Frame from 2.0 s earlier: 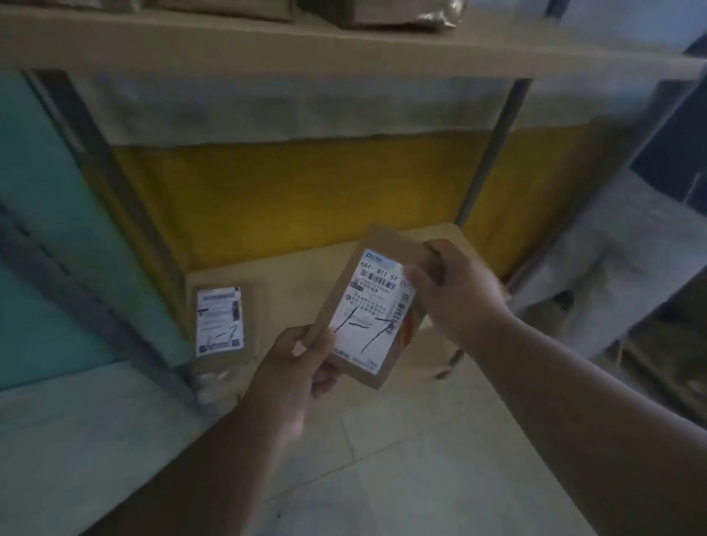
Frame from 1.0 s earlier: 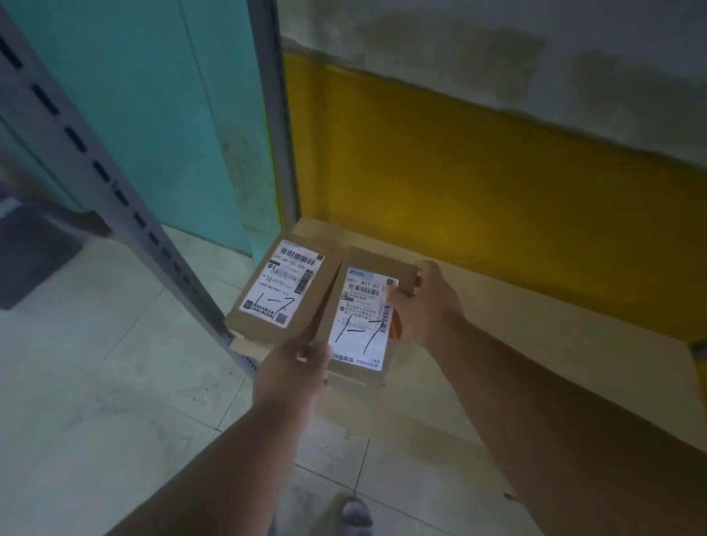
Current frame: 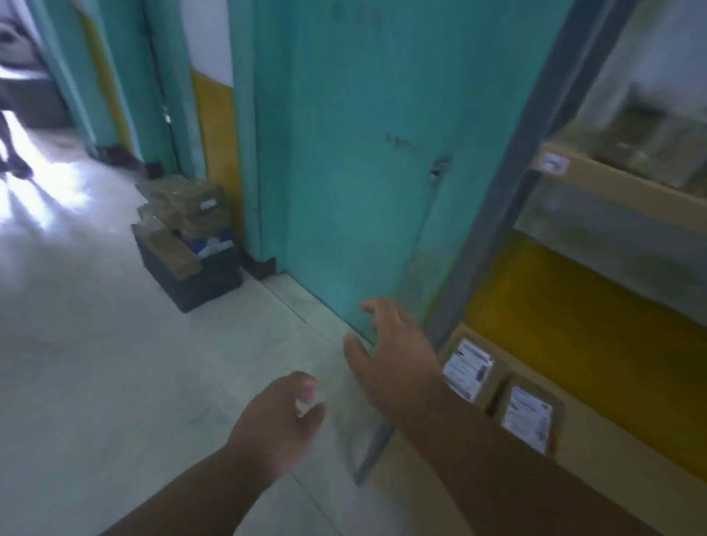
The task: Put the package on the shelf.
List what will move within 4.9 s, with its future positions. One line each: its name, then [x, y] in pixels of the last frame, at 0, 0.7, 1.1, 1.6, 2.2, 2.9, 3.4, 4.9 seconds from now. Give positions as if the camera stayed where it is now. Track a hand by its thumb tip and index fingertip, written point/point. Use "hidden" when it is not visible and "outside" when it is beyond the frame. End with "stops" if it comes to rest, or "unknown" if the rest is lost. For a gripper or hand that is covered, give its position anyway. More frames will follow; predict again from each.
tape-wrapped cardboard package labeled 1-6: [197, 198] [197, 198] [197, 198] [197, 198] [197, 198] [201, 193] [179, 154] [157, 65]
left hand: [324, 402]/[320, 385] [102, 222]/[98, 213] [69, 157]/[71, 155] [119, 126]/[123, 129] [142, 132]/[148, 137] [184, 182]/[182, 179] [161, 138]/[168, 143] [140, 28]/[137, 22]
right hand: [346, 332]/[358, 303] [99, 161]/[113, 147] [81, 114]/[96, 108] [132, 91]/[143, 89] [166, 112]/[178, 113] [202, 186]/[210, 193] [191, 138]/[200, 141] [157, 64]/[168, 76]

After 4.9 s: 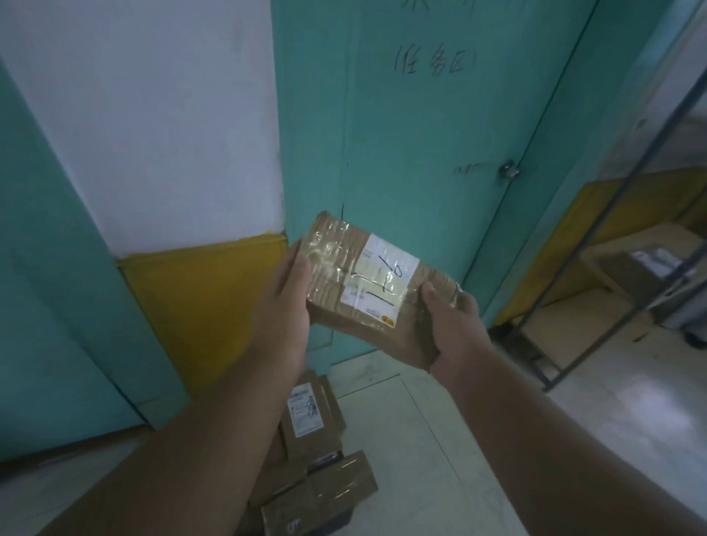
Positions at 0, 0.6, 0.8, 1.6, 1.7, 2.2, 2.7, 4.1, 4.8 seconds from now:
tape-wrapped cardboard package labeled 1-6: [378, 290] [634, 335] outside outside outside outside outside outside hidden
left hand: [306, 257]/[323, 251] [608, 294]/[607, 286] outside outside outside outside outside outside outside
right hand: [423, 284]/[435, 285] outside outside outside outside outside outside outside outside

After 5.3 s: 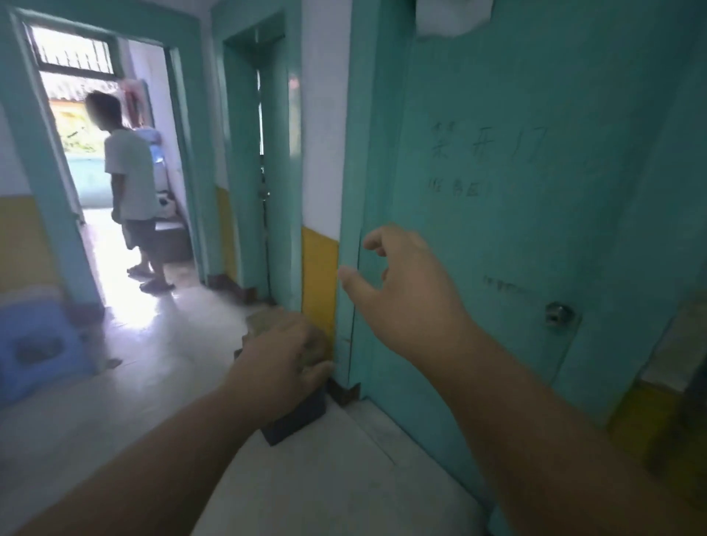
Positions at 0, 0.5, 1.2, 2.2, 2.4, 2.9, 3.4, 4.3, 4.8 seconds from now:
flat cardboard box labeled 1-8: hidden [293, 335] [293, 335] [296, 331] [296, 325] [297, 275] [305, 274] [431, 481] outside
left hand: [333, 365]/[324, 347] [226, 324]/[220, 311] [263, 291]/[265, 292] [277, 337]/[275, 340] [277, 333]/[277, 333] [282, 288]/[285, 289] [295, 286]/[301, 285] [412, 450]/[426, 461] outside
right hand: [341, 263]/[362, 242] [229, 254]/[240, 246] [280, 252]/[290, 250] [306, 324]/[315, 325] [311, 315]/[322, 317] [308, 265]/[317, 260] [309, 257]/[321, 253] [456, 480]/[487, 517] outside

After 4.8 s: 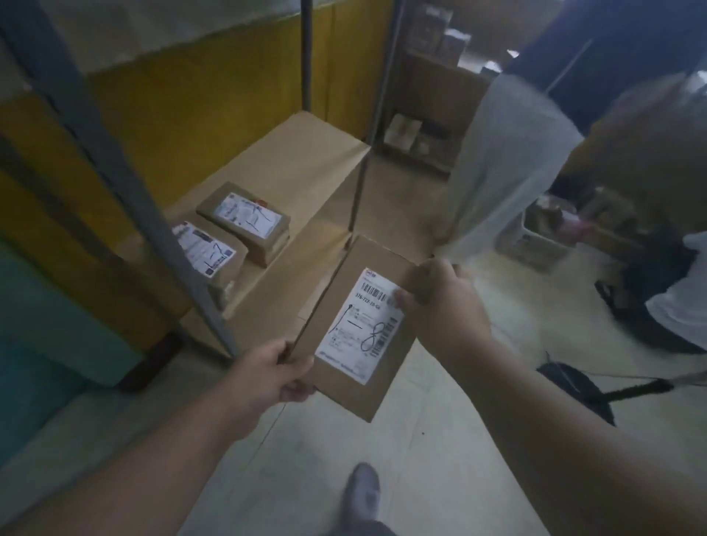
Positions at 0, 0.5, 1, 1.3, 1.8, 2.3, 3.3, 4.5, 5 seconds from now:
flat cardboard box labeled 1-8: [360, 328] [303, 266] [321, 277] [324, 310] [319, 343] [288, 341] [247, 329] hidden hidden
left hand: [309, 362]/[315, 354] [282, 303]/[282, 301] [336, 313]/[326, 319] [344, 342]/[337, 349] [336, 362]/[333, 369] [303, 362]/[299, 365] [281, 338]/[265, 349] outside unknown
right hand: [398, 285]/[417, 270] [315, 222]/[321, 208] [316, 241]/[298, 227] [312, 278]/[295, 266] [305, 323]/[296, 315] [283, 324]/[272, 319] [253, 322]/[240, 317] outside unknown

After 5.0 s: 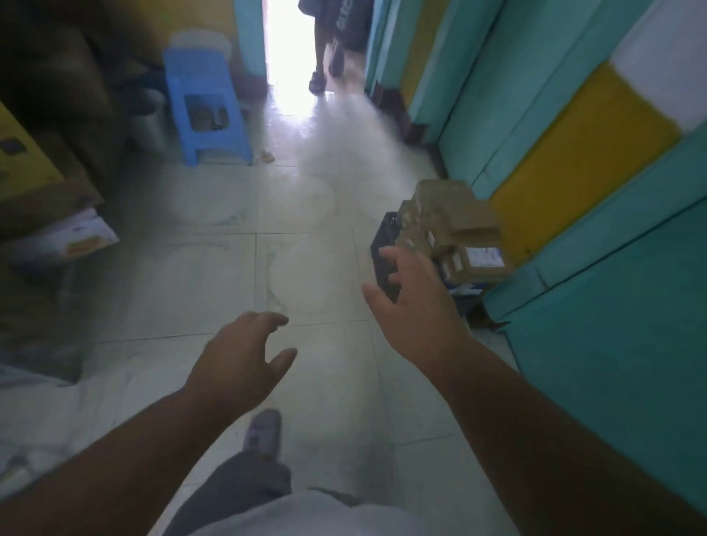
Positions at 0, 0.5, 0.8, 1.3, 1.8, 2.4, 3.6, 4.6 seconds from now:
flat cardboard mailer box labeled 1-8: [468, 217] [468, 217] [468, 217] [468, 217] [472, 214] [501, 159] [579, 159] outside
left hand: [295, 351]/[286, 318] [397, 190]/[391, 174] [420, 145]/[417, 136] [443, 156]/[446, 158] [448, 199]/[448, 198] [477, 158]/[484, 155] [549, 141]/[569, 145] outside
right hand: [365, 280]/[377, 247] [469, 160]/[482, 151] [483, 111]/[496, 105] [485, 144]/[499, 148] [476, 208]/[489, 217] [523, 126]/[529, 159] [623, 128]/[665, 133] unknown

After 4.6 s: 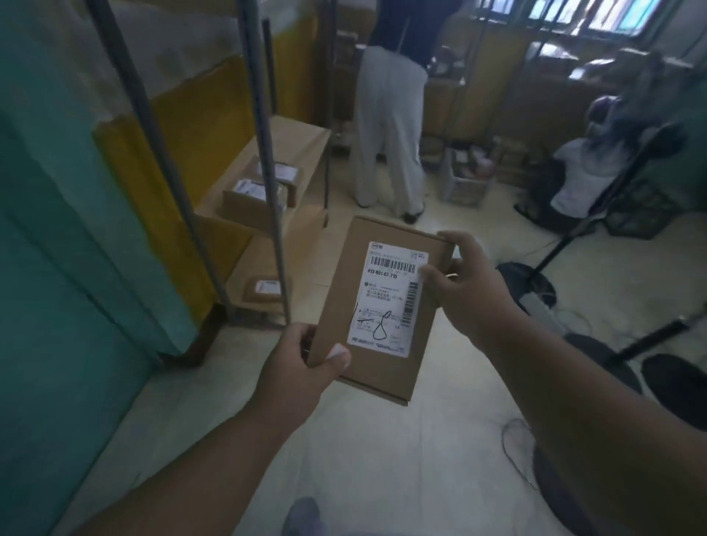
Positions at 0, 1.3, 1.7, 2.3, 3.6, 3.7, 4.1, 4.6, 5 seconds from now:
flat cardboard mailer box labeled 1-8: [381, 308] [379, 159] [365, 185] [347, 249] [317, 229] [317, 229] hidden hidden hidden
left hand: [349, 351]/[330, 333] [372, 179]/[368, 177] [372, 201]/[366, 208] [356, 262]/[352, 271] [346, 261]/[338, 265] [357, 260]/[350, 265] [397, 244]/[390, 251] [395, 310]/[387, 328] [420, 523]/outside
right hand: [420, 264]/[433, 234] [387, 141]/[388, 134] [357, 175]/[350, 170] [335, 243]/[327, 239] [329, 249]/[318, 249] [340, 245]/[328, 246] [381, 210]/[364, 212] [368, 256]/[346, 264] [360, 534]/outside

